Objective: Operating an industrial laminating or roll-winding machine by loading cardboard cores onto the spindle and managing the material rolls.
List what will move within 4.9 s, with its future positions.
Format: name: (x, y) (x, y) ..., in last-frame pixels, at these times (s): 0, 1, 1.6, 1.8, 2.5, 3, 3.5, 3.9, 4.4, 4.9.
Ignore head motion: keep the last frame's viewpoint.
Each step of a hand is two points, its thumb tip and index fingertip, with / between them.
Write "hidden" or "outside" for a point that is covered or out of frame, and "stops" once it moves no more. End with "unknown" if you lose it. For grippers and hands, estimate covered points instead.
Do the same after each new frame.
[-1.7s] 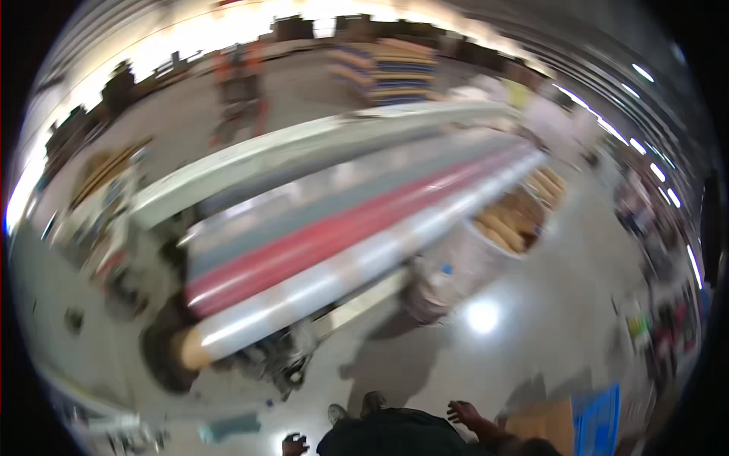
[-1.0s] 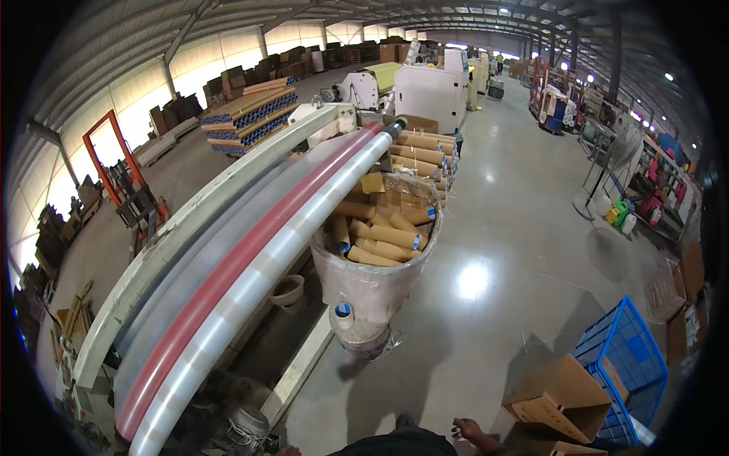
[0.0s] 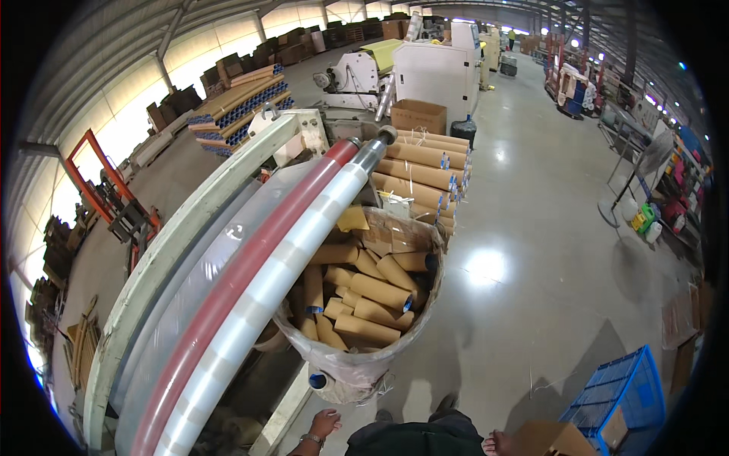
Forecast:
left hand: (338, 417)/(335, 413) (410, 375)/(404, 379) (449, 348)/(442, 352) (459, 353)/(451, 357) (453, 365)/(445, 365) (457, 371)/(445, 367) (460, 352)/(451, 357) (464, 360)/(455, 364) (475, 339)/(466, 345) (476, 376)/(470, 380)
right hand: (493, 430)/(488, 432) (528, 303)/(525, 313) (515, 236)/(514, 245) (507, 234)/(507, 244) (499, 245)/(500, 254) (504, 249)/(505, 260) (513, 254)/(514, 264) (508, 250)/(509, 262) (507, 248)/(509, 258) (497, 253)/(499, 261)

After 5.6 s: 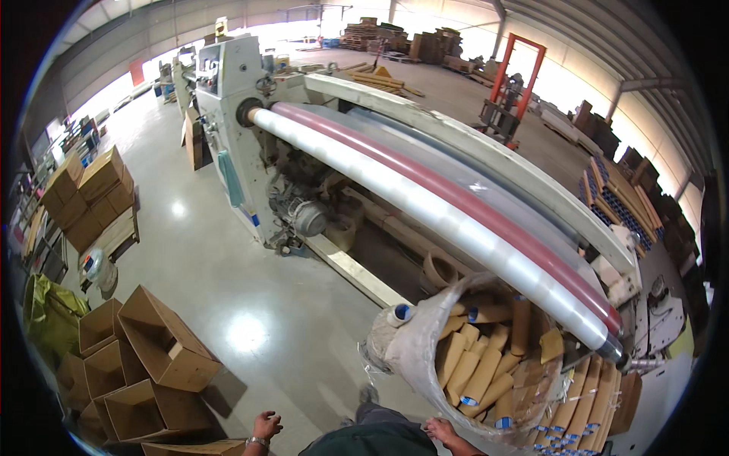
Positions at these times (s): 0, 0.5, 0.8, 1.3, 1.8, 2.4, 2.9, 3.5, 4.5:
left hand: (279, 418)/(276, 414) (235, 378)/(236, 378) (223, 362)/(224, 364) (186, 291)/(189, 292) (185, 260)/(185, 263) (195, 205)/(197, 208) (208, 209)/(212, 211) (200, 204)/(202, 209) (200, 212)/(202, 216)
right hand: (433, 419)/(427, 423) (377, 354)/(380, 359) (347, 301)/(348, 310) (298, 277)/(299, 285) (288, 267)/(290, 277) (254, 246)/(254, 256) (238, 261)/(238, 271) (241, 244)/(241, 255) (236, 246)/(236, 258)

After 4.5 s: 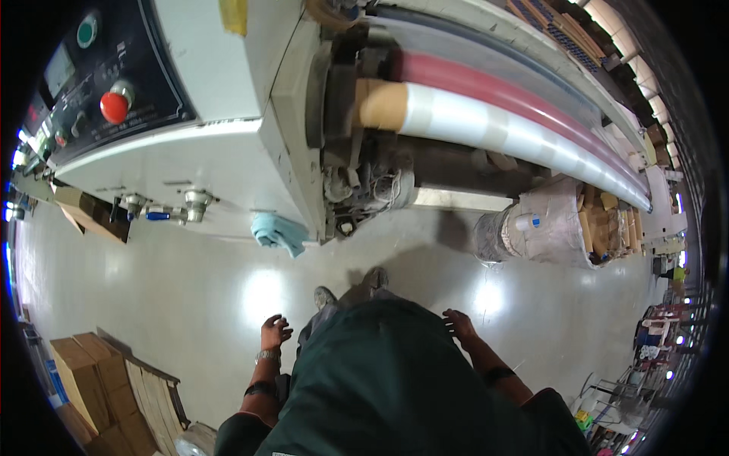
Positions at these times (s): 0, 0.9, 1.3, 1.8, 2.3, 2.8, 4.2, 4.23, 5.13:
left hand: (283, 319)/(282, 316) (283, 313)/(281, 309) (281, 317)/(279, 313) (266, 327)/(265, 323) (276, 340)/(274, 335) (281, 330)/(276, 319) (462, 331)/(487, 294) (434, 323)/(451, 288) (293, 317)/(287, 307)
right hand: (448, 310)/(444, 315) (442, 305)/(437, 311) (442, 305)/(436, 312) (434, 334)/(428, 338) (440, 330)/(433, 332) (435, 346)/(427, 350) (435, 358)/(426, 359) (435, 357)/(426, 359) (440, 338)/(431, 341)

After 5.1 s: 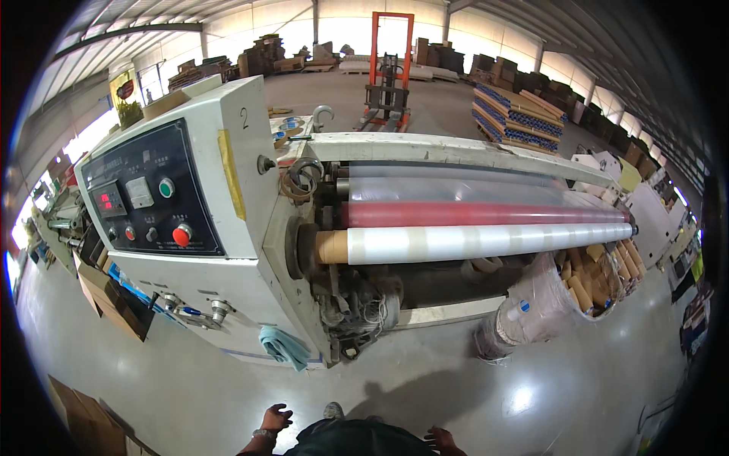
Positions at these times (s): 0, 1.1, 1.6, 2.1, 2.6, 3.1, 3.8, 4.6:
blue-handled valve lever: (191, 311) (191, 311) (191, 311) (187, 314) hidden hidden hidden (229, 319)
left hand: (293, 415)/(289, 409) (173, 339)/(164, 327) (168, 311)/(167, 301) (170, 306)/(172, 303) (170, 305)/(170, 303) (169, 309)/(171, 307) (173, 308)/(170, 299) (197, 341)/(191, 336)
right hand: (435, 427)/(429, 432) (393, 397)/(390, 397) (229, 330)/(230, 311) (204, 330)/(202, 315) (183, 322)/(185, 313) (185, 323)/(188, 320) (192, 319)/(196, 316) (312, 352)/(309, 342)

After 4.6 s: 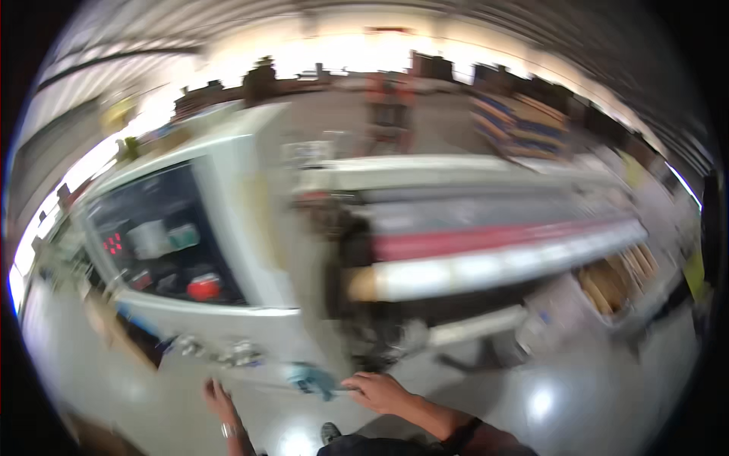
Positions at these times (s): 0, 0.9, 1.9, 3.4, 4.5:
white film roll on cardboard core: (518, 264) (585, 241) (555, 243) (596, 229) (530, 250)
small utility knife: hidden hidden (515, 166) (526, 212) (523, 221)
left hand: (221, 385)/(214, 380) (469, 282)/(477, 253) (488, 288)/(483, 253) (490, 285)/(484, 250) (407, 244)/(401, 243)
right hand: (351, 394)/(346, 384) (537, 318)/(537, 306) (523, 171)/(526, 166) (526, 211)/(528, 212) (528, 223)/(527, 221)

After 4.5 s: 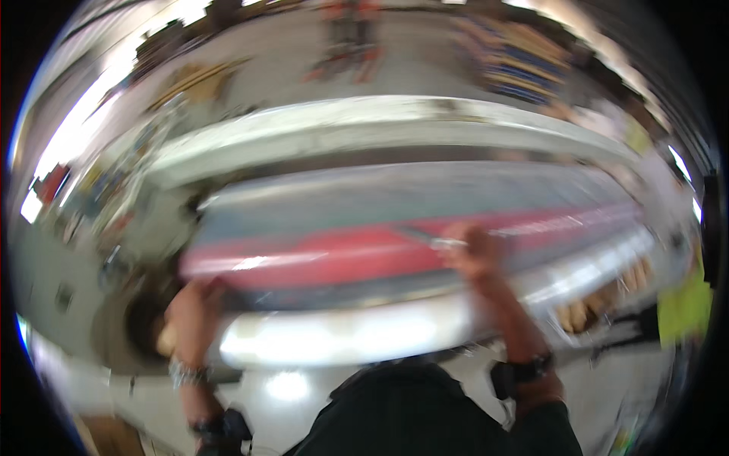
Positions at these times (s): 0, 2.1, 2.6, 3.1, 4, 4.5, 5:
white film roll on cardboard core: (421, 326) hidden hidden (482, 329) (424, 323) (456, 306) (563, 268)
small utility knife: (439, 242) hidden (603, 220) hidden hidden hidden hidden
right hand: (448, 247)/(447, 243) (531, 262)/(530, 260) (610, 230)/(607, 229) (636, 204)/(635, 204) (539, 299)/(524, 268) (532, 302)/(495, 281) (573, 289)/(575, 252)

